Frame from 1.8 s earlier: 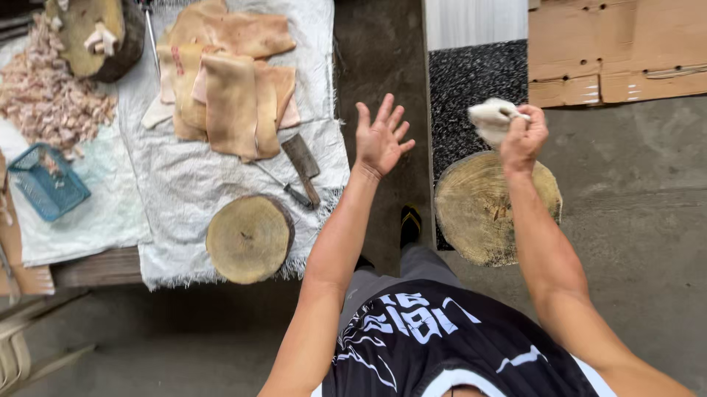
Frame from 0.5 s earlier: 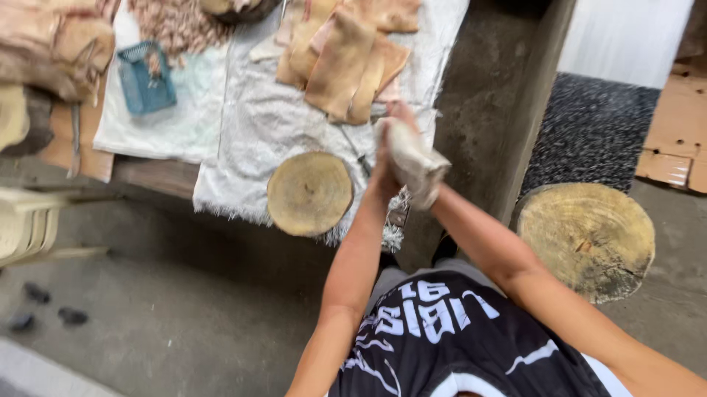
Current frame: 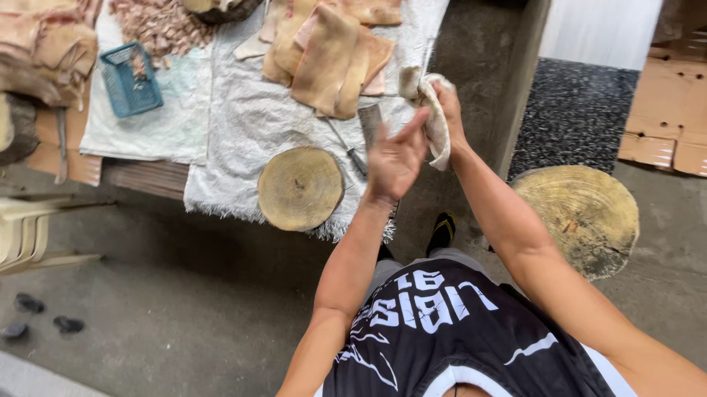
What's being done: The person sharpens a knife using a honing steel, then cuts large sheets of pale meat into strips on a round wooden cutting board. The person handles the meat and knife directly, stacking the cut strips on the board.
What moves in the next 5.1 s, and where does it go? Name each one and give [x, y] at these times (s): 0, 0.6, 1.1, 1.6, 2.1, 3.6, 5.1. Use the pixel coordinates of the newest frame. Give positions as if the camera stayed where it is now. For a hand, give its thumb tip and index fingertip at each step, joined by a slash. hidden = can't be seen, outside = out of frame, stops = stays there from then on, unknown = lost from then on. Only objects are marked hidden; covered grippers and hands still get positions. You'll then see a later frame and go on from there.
white cloth rag: [433, 112] [420, 132] [417, 99] [475, 136] [378, 156] [345, 147] hidden
honing steel with black handle: [348, 149] [348, 149] [348, 149] [348, 149] [348, 149] [256, 216] outside
left hand: [382, 122]/[417, 101] [403, 105]/[410, 98] [410, 101]/[408, 94] [460, 151]/[466, 151] [366, 162]/[370, 160] [331, 214]/[335, 216] [22, 218]/[37, 218]
right hand: [420, 92]/[413, 97] [420, 107]/[412, 110] [416, 120]/[402, 115] [461, 119]/[459, 126] [380, 146]/[378, 145] [350, 134]/[349, 124] [15, 209]/[22, 220]

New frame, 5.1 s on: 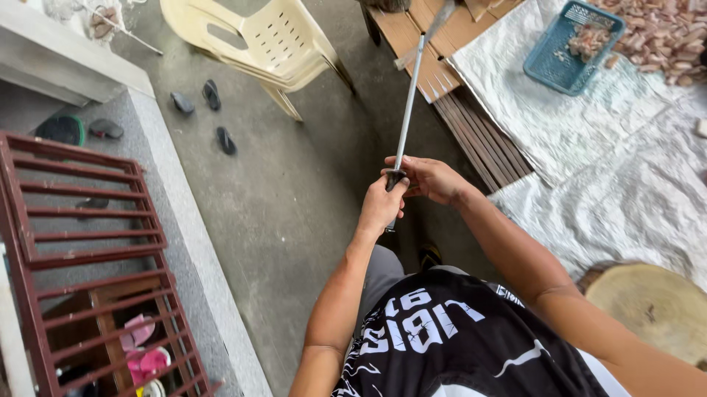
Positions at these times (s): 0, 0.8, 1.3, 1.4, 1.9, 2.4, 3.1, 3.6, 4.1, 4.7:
honing steel with black handle: [405, 132] outside outside outside outside outside outside outside outside outside
long curved knife: [433, 28] [433, 28] [433, 28] [433, 28] [433, 14] [414, 12] outside outside outside outside
left hand: [407, 178]/[409, 183] outside outside outside outside outside outside outside outside outside
right hand: [407, 158]/[389, 161] outside outside outside/[417, 5] [405, 57]/[420, 71] [389, 48]/[383, 54] outside outside outside outside

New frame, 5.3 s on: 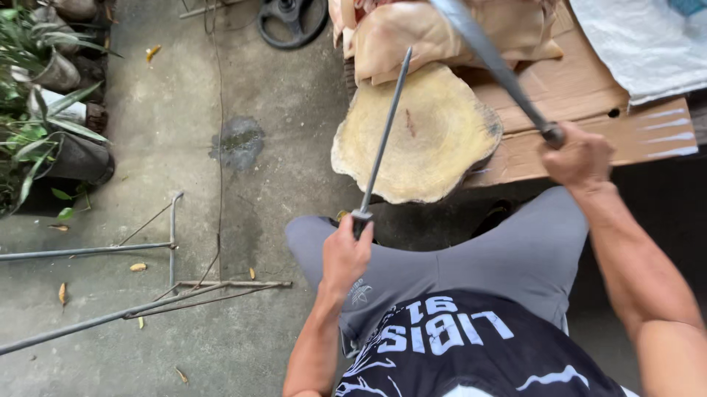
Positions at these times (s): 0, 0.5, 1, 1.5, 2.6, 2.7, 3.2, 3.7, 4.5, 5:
honing steel with black handle: [382, 149] [372, 132] [386, 128] [378, 121] [400, 127] [427, 128] [432, 142] [441, 135] [583, 126] [602, 120]
long curved knife: [499, 68] [485, 72] [488, 69] [462, 67] [339, 121] [316, 191] [304, 211] [308, 203] [700, 165] [496, 164]
left hand: [369, 226]/[361, 221] [370, 213]/[363, 210] [369, 213]/[361, 212] [365, 209]/[358, 206] [394, 202]/[394, 206] [402, 210]/[401, 212] [397, 222]/[394, 229] [399, 228]/[397, 231] [541, 153]/[542, 142] [337, 74]/[330, 67]
right hand: [533, 141]/[534, 151] [537, 128]/[535, 134] [529, 127]/[527, 133] [521, 129]/[517, 146] [460, 166]/[458, 173] [440, 174]/[449, 179] [430, 190]/[437, 196] [439, 197]/[446, 196] [582, 257]/[591, 260] [471, 236]/[478, 236]

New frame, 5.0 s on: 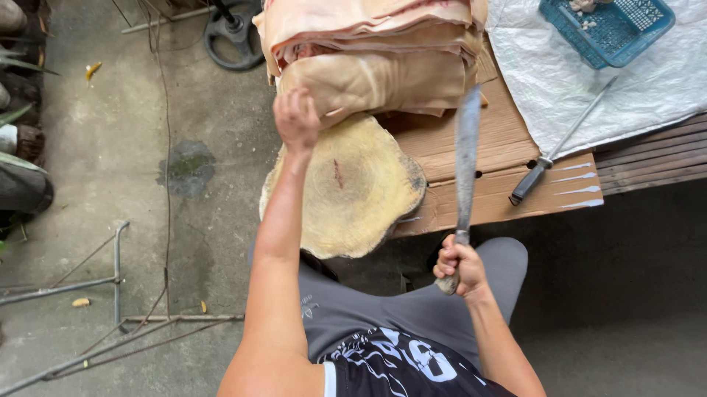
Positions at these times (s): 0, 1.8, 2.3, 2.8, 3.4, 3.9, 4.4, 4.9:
long curved knife: [465, 182] [463, 175] [451, 177] [454, 172] [540, 153] [360, 170] [448, 156] [409, 146]
long pale sheet of pork skin: hidden hidden [374, 148] [390, 146] [400, 69] [352, 180] [370, 136] [363, 157]
folded tan sheet of pork skin: hidden hidden [366, 57] [361, 105] stops
right hand: [446, 251]/[453, 250] [437, 250]/[442, 250] [432, 257]/[437, 256] [432, 257]/[437, 256] [475, 256]/[479, 256] [388, 246]/[394, 247] [433, 239]/[437, 241] [422, 231]/[428, 230]

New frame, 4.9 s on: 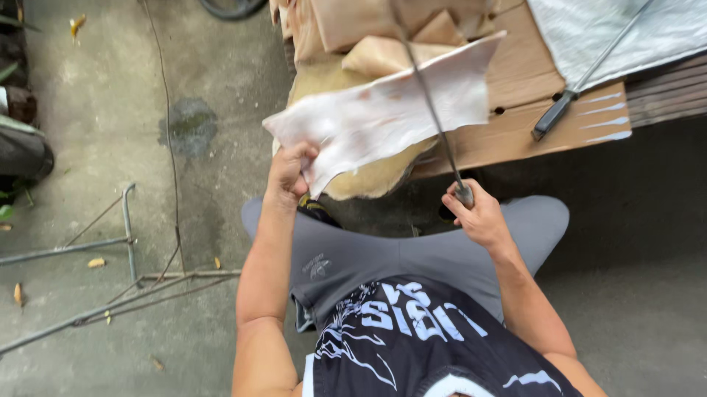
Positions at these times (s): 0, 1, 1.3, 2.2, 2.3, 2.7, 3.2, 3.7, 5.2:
long curved knife: [431, 105] [458, 91] [378, 131] [367, 126] [377, 116] [369, 139] [360, 136] [411, 108] [362, 120]
long pale sheet of pork skin: [381, 119] [365, 140] [366, 142] [351, 151] [341, 160] [334, 164] [334, 166] [334, 157] [347, 161]
left hand: [313, 153]/[316, 140] [295, 163]/[296, 158] [296, 165]/[299, 162] [304, 164]/[304, 158] [303, 166]/[305, 162] [303, 164]/[305, 160] [311, 165]/[311, 161] [307, 162]/[310, 158] [322, 154]/[322, 146]
right hand: [445, 197]/[451, 195] [431, 194]/[449, 171] [411, 202]/[410, 173] [401, 201]/[400, 171] [411, 207]/[416, 177] [400, 208]/[395, 183] [395, 208]/[392, 180] [412, 214]/[429, 189] [395, 207]/[395, 180]

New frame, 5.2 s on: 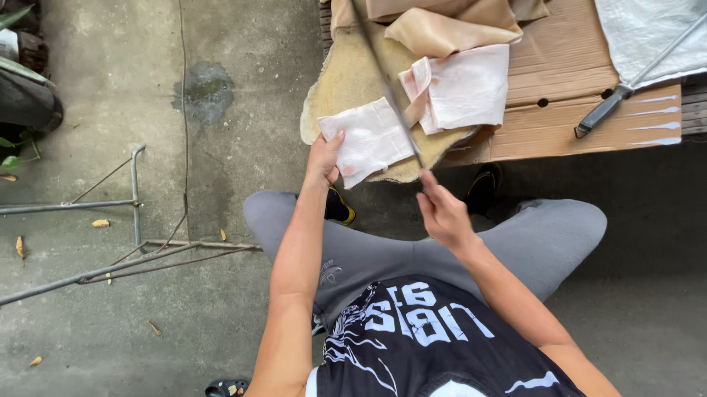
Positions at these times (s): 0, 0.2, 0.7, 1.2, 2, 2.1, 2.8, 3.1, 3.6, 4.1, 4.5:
long curved knife: [392, 99] [393, 124] [378, 116] [463, 89] [368, 118] [369, 120] [359, 115] [388, 97] [364, 127] [375, 130] [444, 103]
long pale sheet of pork skin: [367, 140] [370, 146] [366, 140] [370, 137] [366, 140] [365, 143] [359, 137] [365, 138] [365, 138] [370, 144] [377, 90]
left hand: [341, 131]/[341, 122] [341, 132]/[341, 126] [343, 134]/[344, 131] [342, 130]/[342, 124] [347, 131]/[347, 131] [347, 134]/[346, 133] [352, 132]/[351, 134] [342, 133]/[340, 130] [339, 142]/[338, 138] [375, 133]/[373, 138] [385, 116]/[384, 96]
right hand: [418, 196]/[422, 168] [417, 193]/[419, 166] [409, 196]/[409, 166] [443, 203]/[470, 183] [398, 197]/[398, 168] [398, 196]/[398, 166] [403, 196]/[398, 169] [419, 180]/[420, 145] [402, 204]/[400, 175] [404, 200]/[405, 171] [455, 193]/[468, 159]

